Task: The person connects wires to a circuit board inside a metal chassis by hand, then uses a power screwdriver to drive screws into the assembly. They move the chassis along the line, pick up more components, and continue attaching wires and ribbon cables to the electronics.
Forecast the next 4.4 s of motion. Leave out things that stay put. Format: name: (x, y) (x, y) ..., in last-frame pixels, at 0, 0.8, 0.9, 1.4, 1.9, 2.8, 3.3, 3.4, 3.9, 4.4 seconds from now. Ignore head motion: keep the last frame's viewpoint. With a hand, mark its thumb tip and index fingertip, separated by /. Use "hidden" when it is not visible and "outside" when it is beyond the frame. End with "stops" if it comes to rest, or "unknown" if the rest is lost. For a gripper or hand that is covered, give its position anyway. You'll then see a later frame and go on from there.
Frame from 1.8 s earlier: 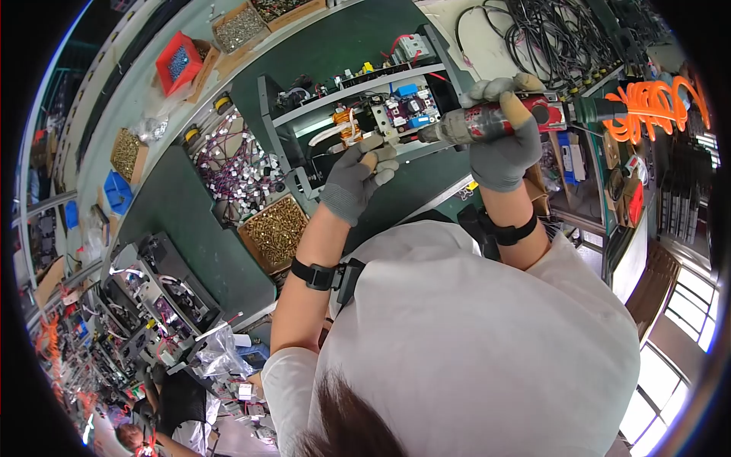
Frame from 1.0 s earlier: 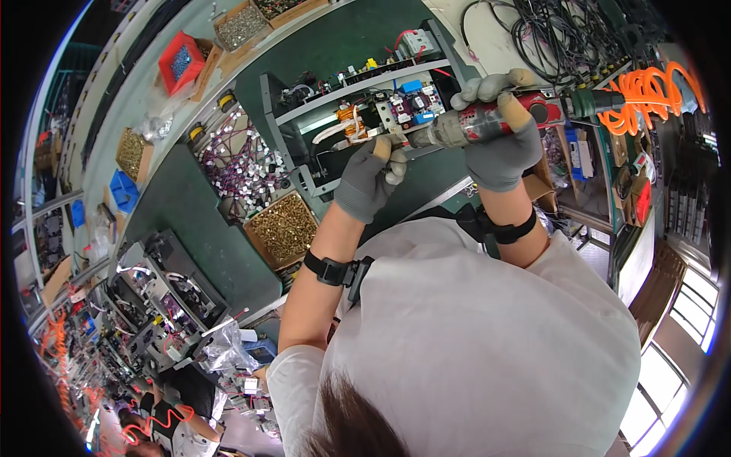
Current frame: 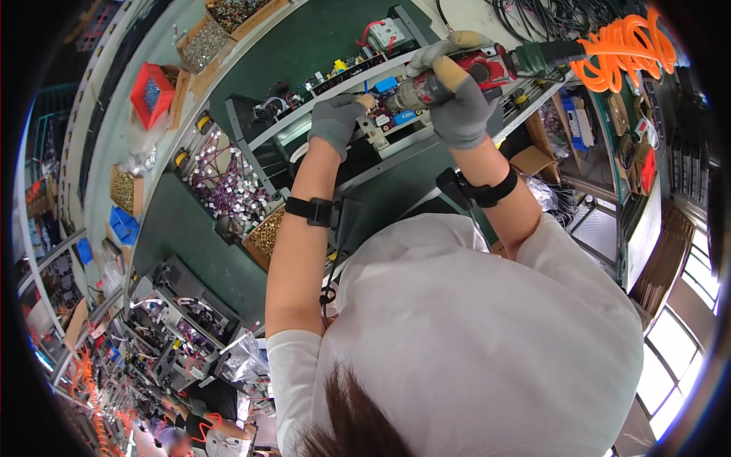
red and grey power screwdriver: (455, 80) (444, 97) (441, 98) (431, 96) (405, 98) (414, 96) (465, 114) (456, 123) (450, 132) (461, 131)
left hand: (364, 102)/(362, 97) (348, 109)/(362, 83) (347, 107)/(369, 86) (332, 105)/(366, 81) (336, 102)/(358, 90) (346, 101)/(355, 86) (364, 143)/(371, 135) (363, 147)/(371, 143) (357, 159)/(359, 150) (361, 145)/(379, 143)
right hand: (443, 68)/(449, 44) (418, 94)/(432, 62) (415, 95)/(428, 63) (397, 97)/(403, 69) (373, 103)/(376, 78) (388, 94)/(401, 61) (480, 90)/(476, 63) (478, 92)/(471, 69) (474, 102)/(461, 85) (493, 105)/(481, 76)

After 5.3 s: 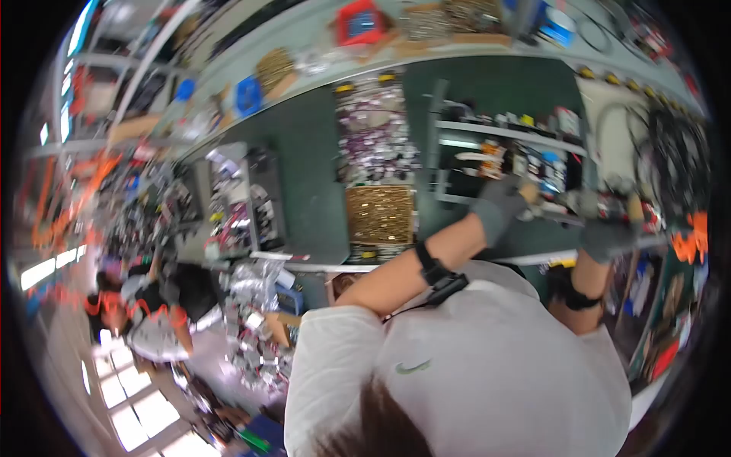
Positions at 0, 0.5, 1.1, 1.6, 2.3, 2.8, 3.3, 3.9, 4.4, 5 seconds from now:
red and grey power screwdriver: (608, 208) (640, 219) (642, 221) (636, 209) (618, 197) (611, 199) (610, 183) (631, 193) (605, 282) (557, 281)
small brass screw: hidden (565, 190) (603, 180) (601, 175) hidden hidden hidden hidden hidden hidden
left hand: (530, 193)/(535, 186) (561, 174)/(555, 182) (571, 161)/(574, 158) (561, 157)/(564, 159) (559, 153)/(563, 158) (564, 156)/(570, 157) (564, 163)/(579, 153) (546, 120)/(543, 109) (393, 202)/(396, 194) (385, 210)/(392, 216)
right hand: (632, 203)/(636, 187) (662, 214)/(669, 200) (660, 214)/(667, 205) (650, 198)/(651, 192) (619, 180)/(631, 176) (596, 175)/(610, 167) (595, 162)/(607, 154) (630, 172)/(641, 165) (597, 270)/(605, 263) (550, 277)/(558, 271)

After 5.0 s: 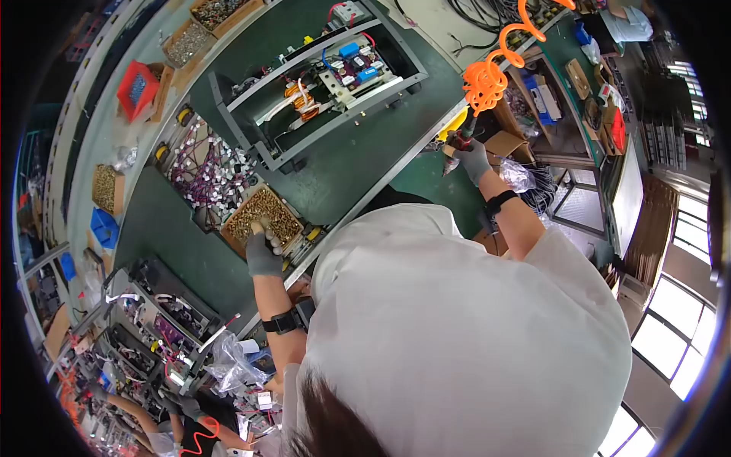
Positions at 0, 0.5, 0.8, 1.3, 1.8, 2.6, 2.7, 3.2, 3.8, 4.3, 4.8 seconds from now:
red and grey power screwdriver: (459, 146) (451, 149) (447, 151) (435, 151) (435, 151) (435, 151) (435, 151) (435, 151) (435, 151) hidden hidden
grey metal chassis with circuit boards: (320, 80) (320, 80) (320, 80) (319, 83) (328, 83) (306, 56) (302, 59) (319, 62) (439, 1) outside outside
dark green work pallet: (327, 101) (327, 101) (327, 101) (327, 101) (327, 101) (327, 101) (327, 101) (327, 101) (420, 20) outside outside
left hand: (251, 221)/(262, 220) (266, 233)/(267, 229) (265, 224)/(253, 226) (242, 119)/(231, 124) (236, 116)/(230, 123) (221, 122)/(200, 112) (222, 121)/(200, 114) (236, 107)/(207, 104) (305, 138)/(291, 122) (190, 393)/(188, 402) (176, 380)/(181, 379)
right hand: (448, 148)/(451, 138) (444, 155)/(445, 144) (438, 157)/(444, 143) (394, 120)/(395, 117) (356, 1)/(363, 2) (410, 55)/(397, 34) (409, 61)/(393, 44) (414, 75)/(407, 56) (461, 7)/outside (324, 82)/(307, 58) (312, 137)/(289, 123)

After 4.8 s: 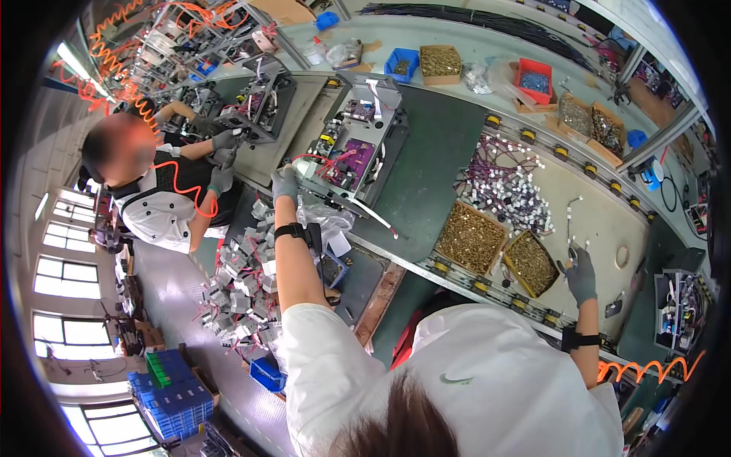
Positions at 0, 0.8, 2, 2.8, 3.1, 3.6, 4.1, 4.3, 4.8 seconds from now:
grey metal chassis with circuit boards: (356, 143) (472, 183) (601, 255) (595, 252) stops
dark green work pallet: (394, 158) (471, 200) (558, 241) stops
white ribbon cable: (376, 101) (376, 101) (376, 101) (376, 101) (616, 204) (627, 202) (621, 200) (620, 204) (619, 198)
left hand: (288, 164)/(284, 170) (426, 234)/(403, 229) (547, 313)/(556, 298) (528, 268)/(531, 258) (537, 263)/(540, 251) (615, 196)/(612, 197) (621, 193)/(613, 187) (619, 194)/(611, 186) (600, 202)/(603, 192)
right hand: (571, 264)/(575, 244) (549, 268)/(548, 253) (597, 313)/(605, 302) (625, 242)/(627, 227) (624, 227)/(623, 215) (621, 233)/(612, 223) (617, 212)/(616, 210) (619, 225)/(613, 223) (618, 209)/(617, 205)

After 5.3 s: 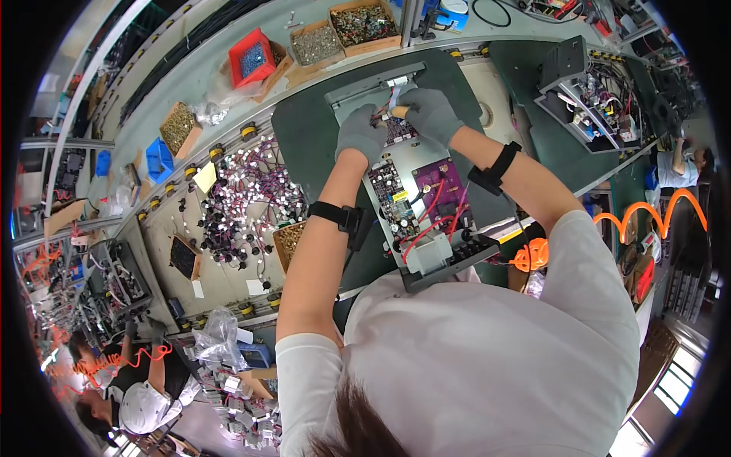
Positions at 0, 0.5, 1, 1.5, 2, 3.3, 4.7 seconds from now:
grey metal chassis with circuit boards: (411, 181) (411, 181) (411, 181) (411, 181) (411, 181) (412, 175) (394, 185)
left hand: (381, 124)/(376, 112) (386, 117)/(376, 111) (379, 115)/(369, 101) (384, 115)/(369, 106) (396, 100)/(382, 99) (324, 222)/(322, 205) (284, 270)/(283, 262)
right hand: (400, 110)/(398, 104) (403, 109)/(399, 105) (408, 112)/(400, 103) (413, 113)/(405, 108) (401, 99)/(403, 106) (441, 135)/(442, 128) (432, 231)/(426, 223)

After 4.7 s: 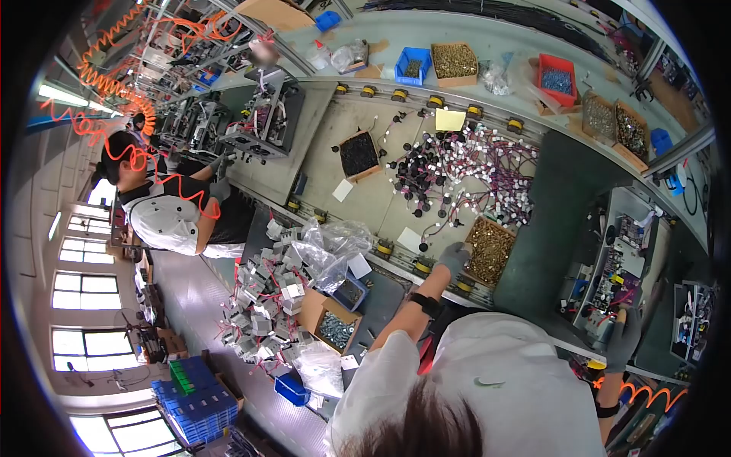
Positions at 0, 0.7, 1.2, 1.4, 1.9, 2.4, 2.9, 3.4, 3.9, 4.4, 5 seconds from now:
purple wire with black ring and white plugs: hidden hidden hidden hidden hidden (412, 204) (407, 201) (499, 245) (570, 337) (590, 336) (664, 312)
left hand: (467, 252)/(463, 245) (483, 196)/(478, 180) (466, 202)/(462, 198) (457, 210)/(453, 205) (445, 191)/(439, 178) (428, 218)/(425, 205) (419, 209)/(416, 209) (496, 258)/(499, 246) (566, 342)/(562, 338) (575, 348)/(584, 339) (532, 299)/(539, 277)
right hand: (624, 314)/(623, 308) (626, 314)/(625, 306) (627, 312)/(625, 305) (627, 312)/(625, 305) (627, 313)/(625, 305) (625, 319)/(625, 311) (624, 317)/(623, 311) (621, 321)/(629, 304) (576, 343)/(578, 335) (606, 328)/(605, 317) (664, 281)/(670, 270)

